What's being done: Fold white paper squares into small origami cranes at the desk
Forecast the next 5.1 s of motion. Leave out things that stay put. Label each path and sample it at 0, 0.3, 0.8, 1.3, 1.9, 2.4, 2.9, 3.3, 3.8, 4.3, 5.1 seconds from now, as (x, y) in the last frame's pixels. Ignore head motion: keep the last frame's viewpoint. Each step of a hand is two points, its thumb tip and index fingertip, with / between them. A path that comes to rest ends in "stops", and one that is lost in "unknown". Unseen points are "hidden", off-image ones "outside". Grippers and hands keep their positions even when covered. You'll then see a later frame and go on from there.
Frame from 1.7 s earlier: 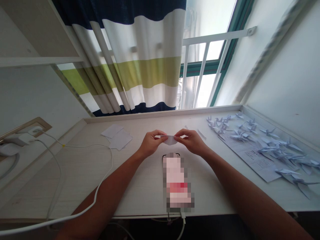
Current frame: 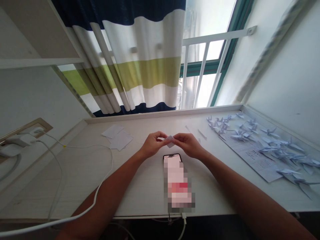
small folded white paper: (170, 141) (170, 141) (172, 144) (174, 145) (171, 140) (170, 137) (168, 135) (170, 136) stops
left hand: (171, 140)/(169, 138) (170, 138)/(168, 140) (173, 141)/(170, 142) (176, 145)/(175, 147) (175, 144)/(175, 144) (174, 141)/(173, 141) (169, 136)/(171, 138) (172, 140)/(173, 141) stops
right hand: (171, 140)/(169, 141) (171, 139)/(171, 141) (171, 139)/(171, 142) (172, 136)/(174, 143) (172, 136)/(180, 147) (174, 134)/(177, 142) (174, 140)/(169, 137) (172, 139)/(173, 141) (174, 135)/(175, 139) (174, 135)/(174, 136) (177, 134)/(173, 130)

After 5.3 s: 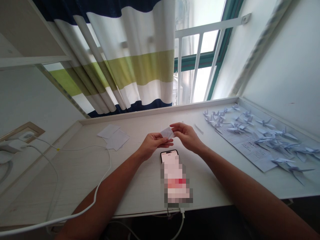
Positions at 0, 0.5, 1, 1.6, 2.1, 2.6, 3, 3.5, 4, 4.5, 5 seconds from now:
right hand: (173, 132)/(169, 127) (169, 133)/(169, 135) (171, 132)/(169, 130) (171, 132)/(171, 132) (170, 131)/(172, 127) (170, 132)/(169, 132) (171, 131)/(171, 132) (171, 132)/(171, 133) (174, 131)/(172, 126) (168, 137)/(167, 127) (169, 131)/(170, 126)

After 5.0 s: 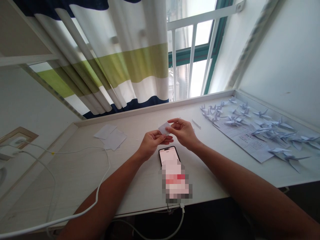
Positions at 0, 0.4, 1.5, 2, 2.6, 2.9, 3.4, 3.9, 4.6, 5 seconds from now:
left hand: (168, 133)/(169, 134) (168, 134)/(170, 134) (168, 135)/(168, 137) (167, 134)/(168, 136) (166, 132)/(169, 136) (164, 130)/(167, 132) (164, 129)/(165, 130) (168, 131)/(167, 134) stops
right hand: (166, 128)/(167, 123) (170, 121)/(168, 120) (167, 130)/(161, 128) (168, 130)/(165, 130) (168, 129)/(166, 132) (169, 126)/(167, 124) (165, 129)/(165, 125) (167, 128)/(165, 124) (164, 129)/(163, 133) (164, 129)/(165, 134)

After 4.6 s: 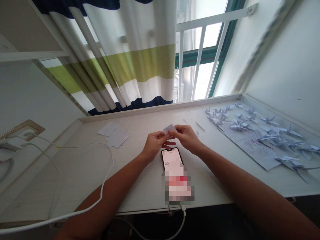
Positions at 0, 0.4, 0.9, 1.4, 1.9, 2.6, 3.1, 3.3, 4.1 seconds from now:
left hand: (173, 133)/(172, 136) (173, 134)/(172, 136) (174, 135)/(174, 137) (176, 136)/(175, 138) (173, 132)/(172, 134) (174, 135)/(178, 140) (175, 137)/(177, 140) (175, 135)/(175, 139) (171, 133)/(174, 135)
right hand: (169, 130)/(167, 133) (168, 130)/(169, 134) (168, 129)/(170, 135) (168, 129)/(171, 135) (170, 128)/(169, 132) (170, 128)/(174, 135) (170, 128)/(174, 135) (170, 127)/(172, 130) (170, 131)/(170, 132)

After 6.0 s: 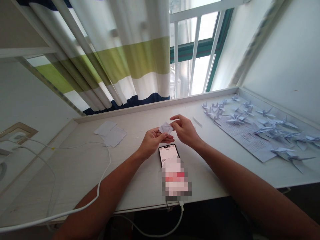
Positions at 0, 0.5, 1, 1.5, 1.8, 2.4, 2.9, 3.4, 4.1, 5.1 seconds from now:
left hand: (170, 132)/(171, 131) (167, 129)/(171, 131) (166, 128)/(169, 131) (168, 130)/(170, 133) (170, 132)/(171, 134) (170, 132)/(169, 135) (173, 136)/(172, 137) (168, 130)/(170, 131) (163, 127)/(164, 132) (159, 129)/(160, 134)
right hand: (172, 123)/(169, 121) (165, 123)/(166, 128) (166, 125)/(166, 129) (166, 126)/(167, 130) (166, 126)/(167, 131) (170, 124)/(167, 127) (167, 129)/(168, 131) (169, 123)/(168, 123) (166, 129)/(166, 132) (163, 130)/(163, 136)

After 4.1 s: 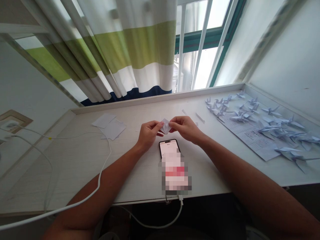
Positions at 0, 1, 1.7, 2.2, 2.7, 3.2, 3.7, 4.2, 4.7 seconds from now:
small folded white paper: (166, 126) (164, 126) (164, 124) (165, 121) (170, 119) (170, 127) (171, 128) (171, 123) (171, 124)
left hand: (165, 121)/(166, 127) (161, 122)/(162, 128) (160, 120)/(160, 127) (162, 120)/(157, 122) (169, 127)/(172, 125) (170, 126)/(171, 132) (169, 126)/(172, 131) (168, 127)/(172, 126) (169, 128)/(170, 126)
right hand: (168, 123)/(168, 127) (165, 124)/(165, 130) (161, 127)/(162, 133) (165, 124)/(170, 130) (165, 120)/(169, 130) (169, 123)/(166, 124) (171, 124)/(169, 123) (171, 119)/(171, 117) (171, 119)/(171, 117)

